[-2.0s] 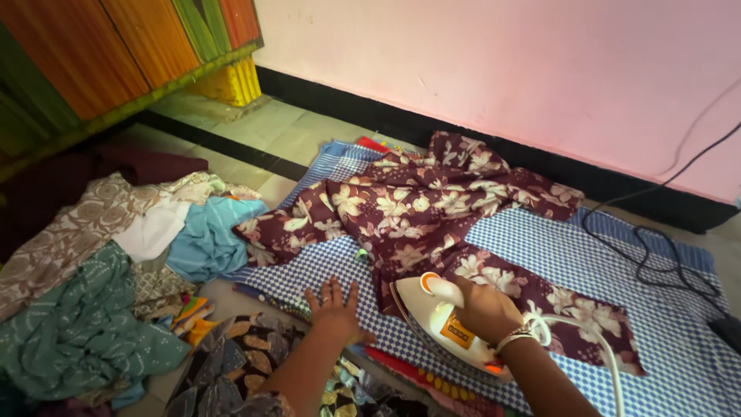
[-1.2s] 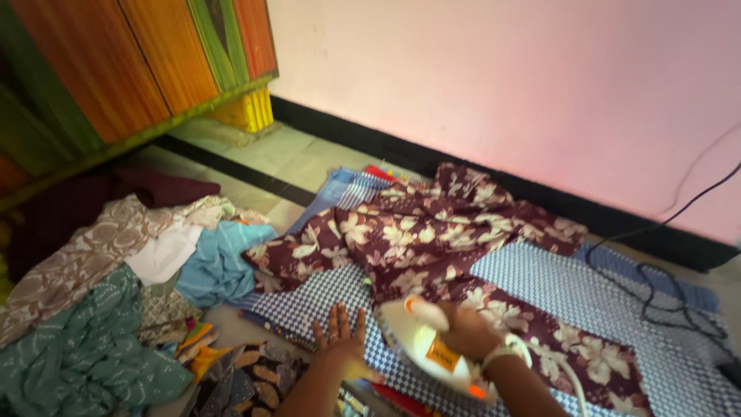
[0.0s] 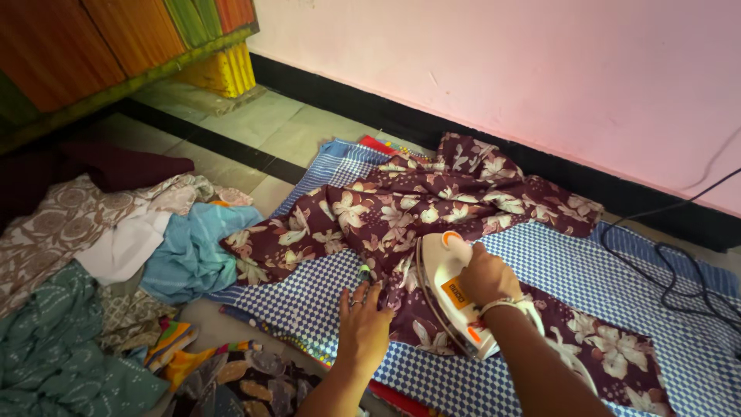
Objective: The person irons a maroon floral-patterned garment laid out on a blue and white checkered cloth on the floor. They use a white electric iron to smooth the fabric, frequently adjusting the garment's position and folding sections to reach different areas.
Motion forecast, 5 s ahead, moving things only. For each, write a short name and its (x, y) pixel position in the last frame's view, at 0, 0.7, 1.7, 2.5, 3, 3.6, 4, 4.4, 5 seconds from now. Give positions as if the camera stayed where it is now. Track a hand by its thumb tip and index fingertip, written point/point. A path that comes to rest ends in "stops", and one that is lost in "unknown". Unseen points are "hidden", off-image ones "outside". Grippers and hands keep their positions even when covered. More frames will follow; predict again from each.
white electric iron: (459, 292) (477, 358) (492, 277) (511, 365) (514, 309) (521, 306) (539, 355) stops
maroon floral garment: (417, 218) (417, 218) (417, 218) (417, 218) (417, 218) (417, 218) (417, 218) (425, 235) (429, 230)
left hand: (383, 324)/(390, 315) (409, 355)/(403, 317) (417, 352)/(415, 311) (433, 380)/(436, 334) (431, 373)/(431, 331) (425, 371)/(433, 324) (430, 356)/(434, 327) (437, 354)/(442, 320) (438, 353)/(443, 322)
right hand: (470, 267)/(477, 259) (483, 338)/(502, 311) (498, 246)/(502, 214) (514, 335)/(529, 293) (515, 277)/(535, 247) (528, 280)/(532, 245) (675, 381)/(692, 366) (642, 357)/(673, 359) (609, 302)/(638, 284)

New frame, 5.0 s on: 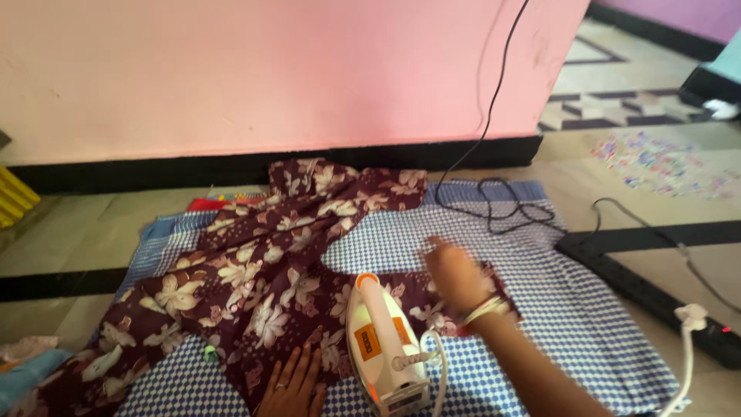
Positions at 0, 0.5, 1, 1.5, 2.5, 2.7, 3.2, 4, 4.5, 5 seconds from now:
white electric iron: (384, 342) (378, 316) (402, 279) (448, 336) (383, 300) (400, 329) (396, 307) (417, 291) (460, 326) (440, 265)
left hand: (321, 388)/(316, 354) (326, 391)/(319, 352) (322, 391)/(318, 354) (320, 395)/(318, 356) (314, 392)/(314, 357) (319, 391)/(318, 355) (326, 392)/(321, 357) (339, 401)/(335, 366) stops
right hand: (418, 261)/(431, 234) (375, 293)/(371, 253) (403, 266)/(382, 233) (449, 326)/(422, 287) (388, 286)/(372, 242) (392, 314)/(400, 263) (392, 277)/(390, 241) (426, 270)/(402, 233) (467, 308)/(439, 263) (450, 239)/(424, 212)

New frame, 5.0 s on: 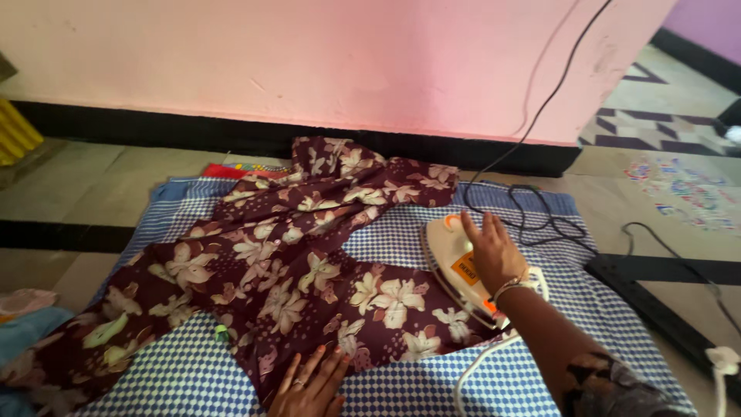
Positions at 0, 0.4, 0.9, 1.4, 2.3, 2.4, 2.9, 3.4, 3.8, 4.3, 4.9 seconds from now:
white electric iron: (472, 269) (483, 278) (526, 341) (531, 284) (567, 347) (569, 346) (552, 292) (537, 297) (517, 355) (423, 300) (399, 325)
left hand: (343, 398)/(343, 361) (342, 384)/(338, 338) (334, 389)/(329, 354) (332, 387)/(335, 354) (335, 380)/(333, 351) (338, 383)/(334, 351) (338, 390)/(338, 357) (334, 387)/(334, 356) (335, 386)/(333, 354) (333, 385)/(332, 354) (309, 379)/(291, 342)
right hand: (487, 243)/(462, 211) (496, 257)/(477, 221) (552, 327)/(536, 275) (548, 260)/(533, 225) (599, 341)/(572, 293) (596, 327)/(574, 284) (571, 276)/(556, 234) (549, 292)/(543, 249) (519, 355)/(497, 310) (419, 284)/(398, 240) (398, 310)/(379, 271)

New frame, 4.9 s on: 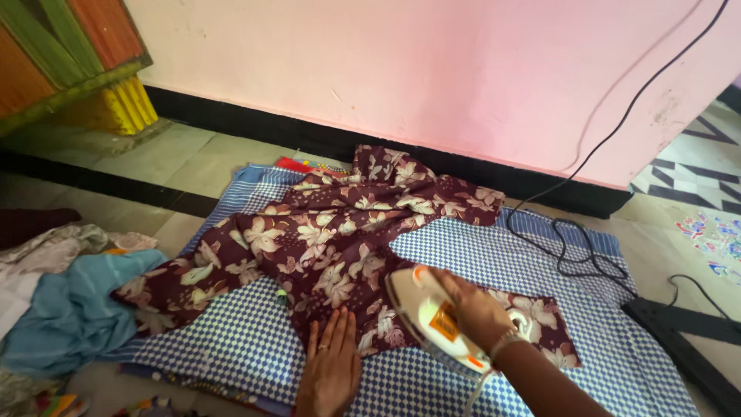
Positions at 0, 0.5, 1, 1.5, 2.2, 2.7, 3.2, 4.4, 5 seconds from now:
white electric iron: (445, 319) (440, 332) (421, 288) (507, 314) (596, 333) stops
maroon floral garment: (342, 241) (342, 241) (342, 241) (342, 241) (344, 238) (351, 252) (357, 257) (361, 253) (367, 255)
left hand: (357, 349)/(347, 314) (353, 362)/(345, 318) (352, 358)/(350, 324) (359, 378)/(351, 339) (329, 360)/(332, 351) outside/(345, 411) (294, 373)/(281, 357) (233, 314)/(217, 298) (238, 289)/(231, 283)
right hand: (445, 306)/(432, 269) (439, 325)/(425, 283) (424, 268)/(402, 236) (521, 303)/(510, 262) (567, 355)/(560, 312) (423, 368)/(407, 342) (467, 361)/(453, 348) (472, 309)/(469, 296) (481, 264)/(476, 247)

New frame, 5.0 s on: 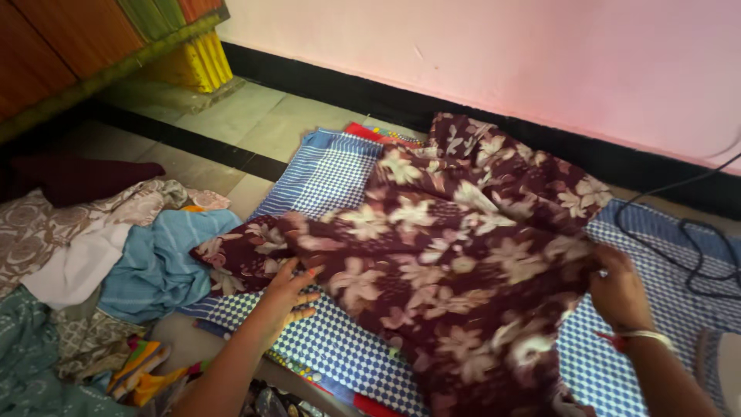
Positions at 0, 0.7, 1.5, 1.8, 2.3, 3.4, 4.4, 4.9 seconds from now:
maroon floral garment: (446, 249) (447, 258) (445, 257) (452, 264) (453, 290) (461, 267) (469, 270) (475, 296)
left hand: (308, 273)/(301, 263) (318, 303)/(308, 281) (374, 351)/(369, 346) (367, 295)/(395, 323) (294, 319)/(229, 336) (369, 193)/(367, 197) (340, 379)/(362, 328) (341, 354)/(342, 350)
right hand: (589, 278)/(584, 255) outside/(685, 384) (465, 385)/(455, 355) outside/(471, 385) outside (585, 253)/(580, 249) (509, 383)/(501, 344) outside

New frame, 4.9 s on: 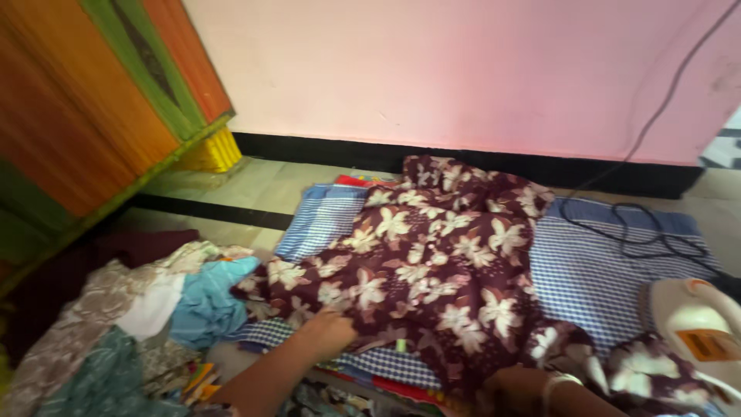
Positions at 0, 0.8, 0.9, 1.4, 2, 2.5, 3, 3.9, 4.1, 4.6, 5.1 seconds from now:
white electric iron: (698, 330) (698, 330) (698, 330) (698, 330) (704, 344) (715, 253) (485, 287) (461, 288) (463, 287) (487, 317) (478, 280)
maroon floral garment: (417, 266) (439, 266) stops
left hand: (341, 345)/(342, 343) (452, 379)/(447, 334) (450, 383)/(447, 340) (470, 380)/(474, 328) (474, 365)/(466, 324) (474, 373)/(466, 331) (434, 398)/(447, 369) (415, 385)/(434, 364) (419, 391)/(439, 362) (431, 402)/(435, 375) (416, 397)/(429, 377)
right hand: (499, 414)/(493, 410) (503, 329)/(495, 320) (497, 347)/(488, 337) (687, 294)/(737, 272) (714, 335)/(737, 338) (722, 253)/(738, 236) (496, 277)/(493, 261) (462, 273)/(459, 252) (466, 276)/(461, 256) (481, 307)/(494, 295) (469, 262)/(485, 255)

